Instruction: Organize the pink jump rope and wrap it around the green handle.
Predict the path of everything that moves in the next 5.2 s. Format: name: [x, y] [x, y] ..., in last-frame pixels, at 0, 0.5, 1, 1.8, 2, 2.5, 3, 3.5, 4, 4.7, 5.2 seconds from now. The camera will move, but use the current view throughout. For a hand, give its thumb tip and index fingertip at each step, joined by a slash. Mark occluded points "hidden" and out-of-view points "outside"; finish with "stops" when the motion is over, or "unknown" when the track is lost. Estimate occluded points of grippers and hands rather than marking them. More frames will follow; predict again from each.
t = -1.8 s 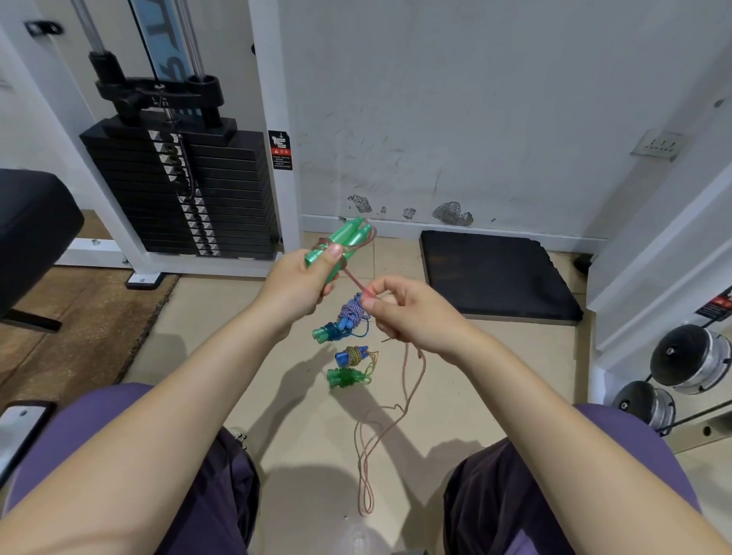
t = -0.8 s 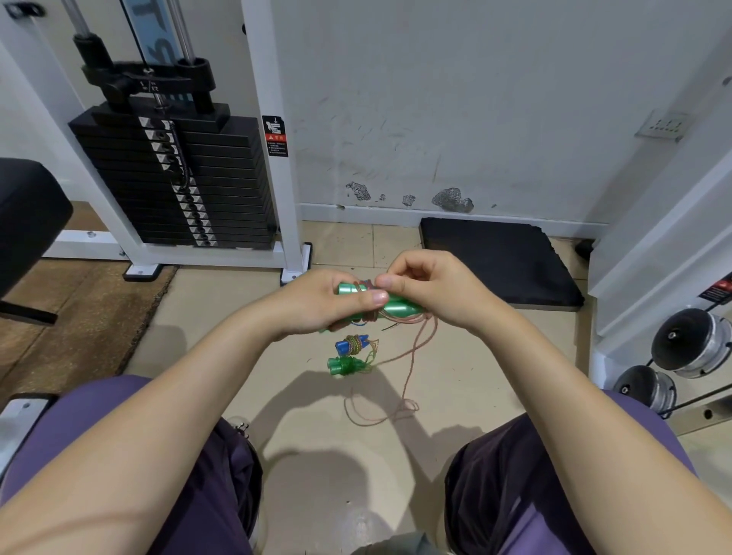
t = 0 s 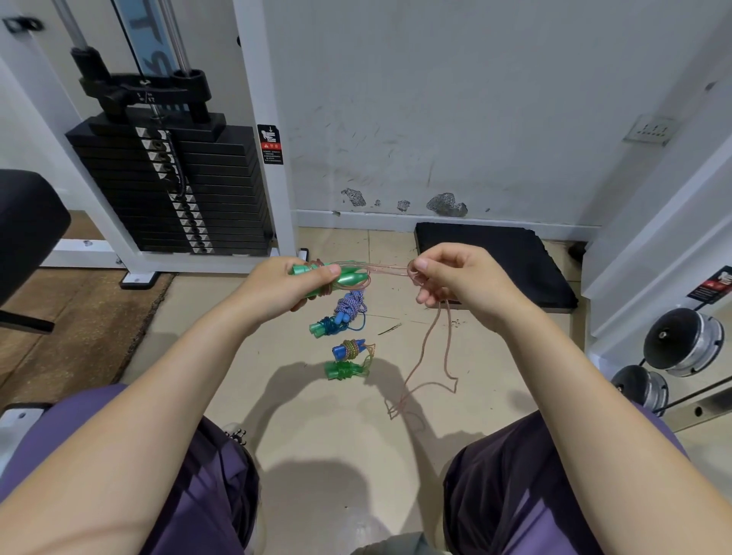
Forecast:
pink jump rope with green handles: [341, 276] [341, 274] [340, 311] [336, 339] [341, 344] [366, 339] [359, 337] [346, 333] [360, 349] [342, 339] [344, 325]
left hand: [337, 264]/[326, 293] [338, 262]/[327, 286] [348, 321]/[318, 327] [338, 257]/[323, 270] [347, 275]/[344, 289] [326, 266]/[328, 277] [334, 284]/[331, 302] [321, 264]/[325, 284] [386, 317]/[390, 303] [354, 308]/[352, 317] [340, 310]/[332, 328]
right hand: [415, 267]/[413, 273] [409, 263]/[414, 269] [415, 260]/[412, 266] [392, 271]/[412, 288] [402, 269]/[403, 275] [419, 257]/[422, 270] [409, 269]/[397, 281] [409, 266]/[390, 272] [385, 289]/[368, 296] [420, 284]/[413, 292] [410, 257]/[414, 276]

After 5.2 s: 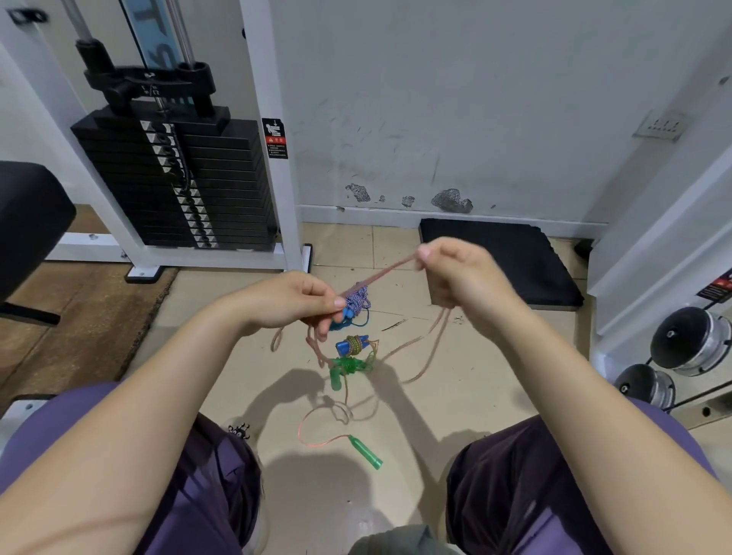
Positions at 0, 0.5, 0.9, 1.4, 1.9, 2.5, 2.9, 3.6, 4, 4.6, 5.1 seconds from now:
pink jump rope with green handles: [349, 320] [344, 358] [376, 330] [365, 344] [351, 335] [371, 334] [331, 336] [327, 348] [329, 355] [323, 346] [319, 346]
left hand: [345, 305]/[337, 323] [362, 330]/[366, 332] [313, 309]/[322, 301] [380, 314]/[368, 322] [351, 317]/[349, 318] [353, 314]/[353, 301] [369, 294]/[365, 315] [367, 296]/[365, 321] [370, 298]/[377, 323] [358, 292]/[363, 313] [342, 297]/[340, 320]
right hand: [416, 252]/[420, 271] [363, 318]/[374, 324] [420, 278]/[424, 293] [392, 276]/[395, 282] [417, 255]/[420, 265] [414, 260]/[407, 273] [397, 277]/[401, 287] [367, 318]/[374, 303] [367, 315]/[377, 302] [398, 274]/[408, 249] [393, 280]/[402, 285]

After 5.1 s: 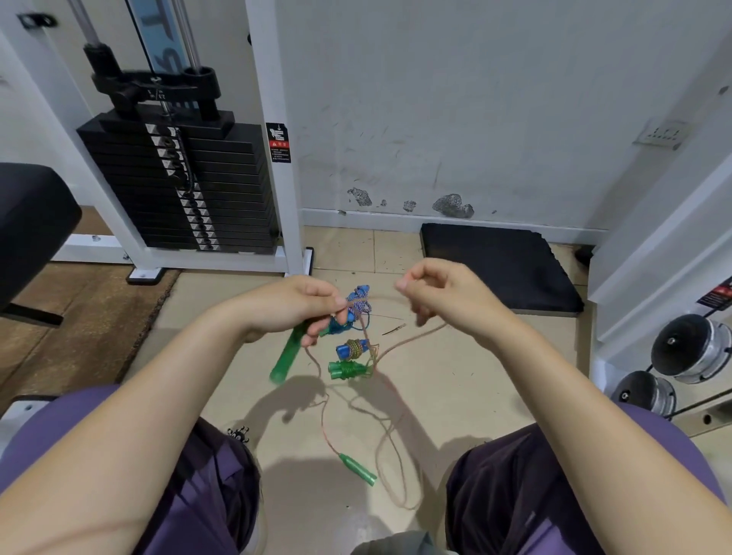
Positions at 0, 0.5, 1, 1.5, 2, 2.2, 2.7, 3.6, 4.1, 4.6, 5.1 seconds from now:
left hand: [344, 301]/[342, 324] [365, 298]/[373, 321] [364, 304]/[378, 316] [362, 296]/[377, 312] [368, 297]/[377, 312] [375, 297]/[377, 319] [367, 293]/[369, 315] [365, 296]/[373, 317] [357, 292]/[367, 311] [363, 294]/[370, 315] [369, 296]/[371, 316]
right hand: [395, 284]/[404, 289] [379, 298]/[394, 294] [388, 286]/[404, 284] [395, 277]/[408, 273] [372, 310]/[384, 295] [375, 308]/[385, 298] [381, 292]/[392, 284] [379, 293]/[392, 287] [410, 261]/[418, 254] [412, 257]/[425, 248] [392, 279]/[401, 268]

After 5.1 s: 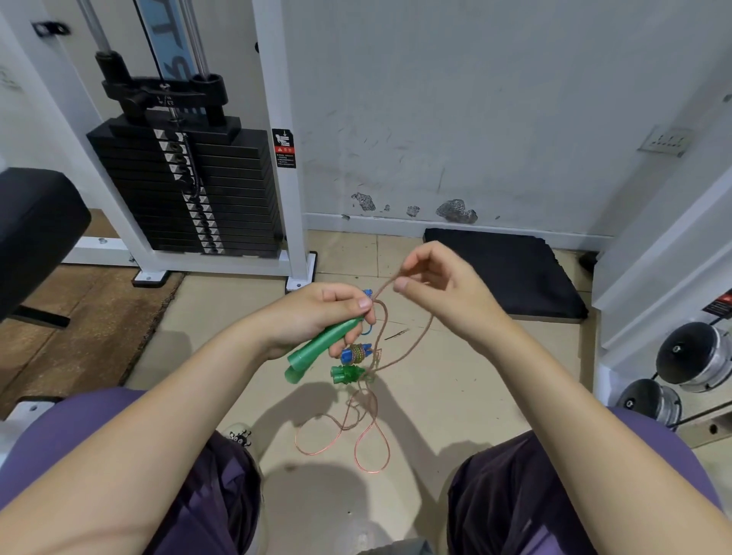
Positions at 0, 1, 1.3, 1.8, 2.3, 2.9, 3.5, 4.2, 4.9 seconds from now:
pink jump rope with green handles: [328, 341] [356, 322] [366, 311] [362, 285] [357, 312] [378, 318] [384, 310] [346, 250] [389, 320]
left hand: [373, 301]/[374, 322] [383, 344]/[370, 348] [374, 333]/[367, 335] [364, 293]/[363, 313] [361, 330]/[344, 339] [375, 312]/[369, 320] [378, 308]/[374, 326] [333, 248]/[322, 267] [386, 314]/[381, 324]
right hand: [396, 284]/[405, 274] [367, 317]/[370, 316] [386, 298]/[386, 305] [401, 272]/[403, 272] [375, 317]/[377, 315] [378, 293]/[387, 298] [384, 282]/[389, 291] [347, 318]/[350, 345] [383, 283]/[392, 305]

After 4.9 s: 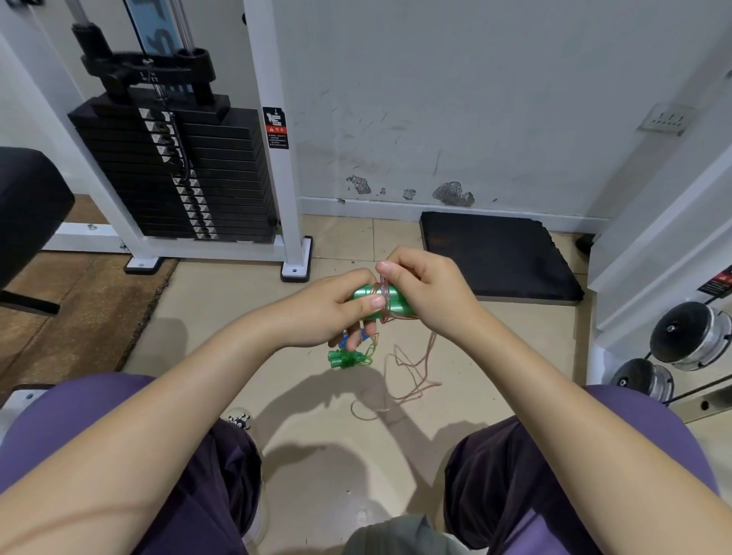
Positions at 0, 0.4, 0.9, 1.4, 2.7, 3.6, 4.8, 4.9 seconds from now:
pink jump rope with green handles: [385, 301] [386, 298] [342, 222] [378, 291] [378, 307] [321, 223] [350, 230] [349, 233]
left hand: [383, 296]/[378, 306] [385, 283]/[377, 297] [326, 222]/[327, 239] [374, 287]/[364, 295] [373, 301]/[363, 308] [308, 221]/[307, 236] [337, 228]/[344, 242] [332, 225]/[337, 240]
right hand: [379, 264]/[389, 286] [381, 258]/[386, 267] [359, 281]/[348, 278] [384, 261]/[387, 268] [375, 272]/[384, 276] [348, 290]/[344, 306] [363, 277]/[370, 267] [360, 275]/[360, 281]

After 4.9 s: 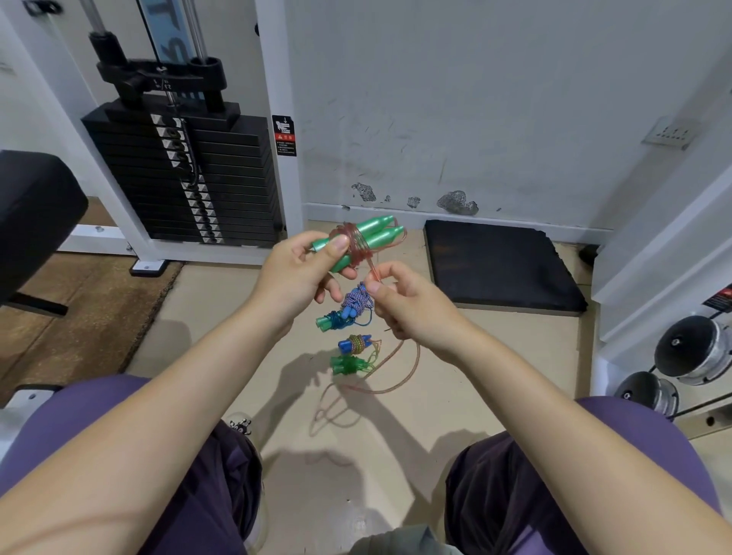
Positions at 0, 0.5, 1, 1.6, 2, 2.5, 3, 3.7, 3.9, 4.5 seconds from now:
pink jump rope with green handles: [357, 241] [343, 247] [379, 307] [384, 326] [378, 296] [332, 235] [380, 317] [374, 316] [380, 304] [339, 254]
left hand: [341, 234]/[345, 249] [335, 241]/[335, 254] [380, 302]/[371, 309] [395, 313]/[375, 340] [382, 292]/[371, 315] [326, 227]/[330, 255] [385, 322]/[370, 333] [390, 318]/[389, 322] [394, 310]/[386, 312] [340, 247]/[336, 262]
right hand: [368, 283]/[367, 289] [360, 295]/[351, 313] [380, 274]/[396, 292] [369, 286]/[389, 300] [391, 254]/[386, 280] [374, 276]/[381, 298] [380, 280]/[385, 296] [367, 278]/[383, 284] [377, 268]/[389, 281] [368, 280]/[377, 312]

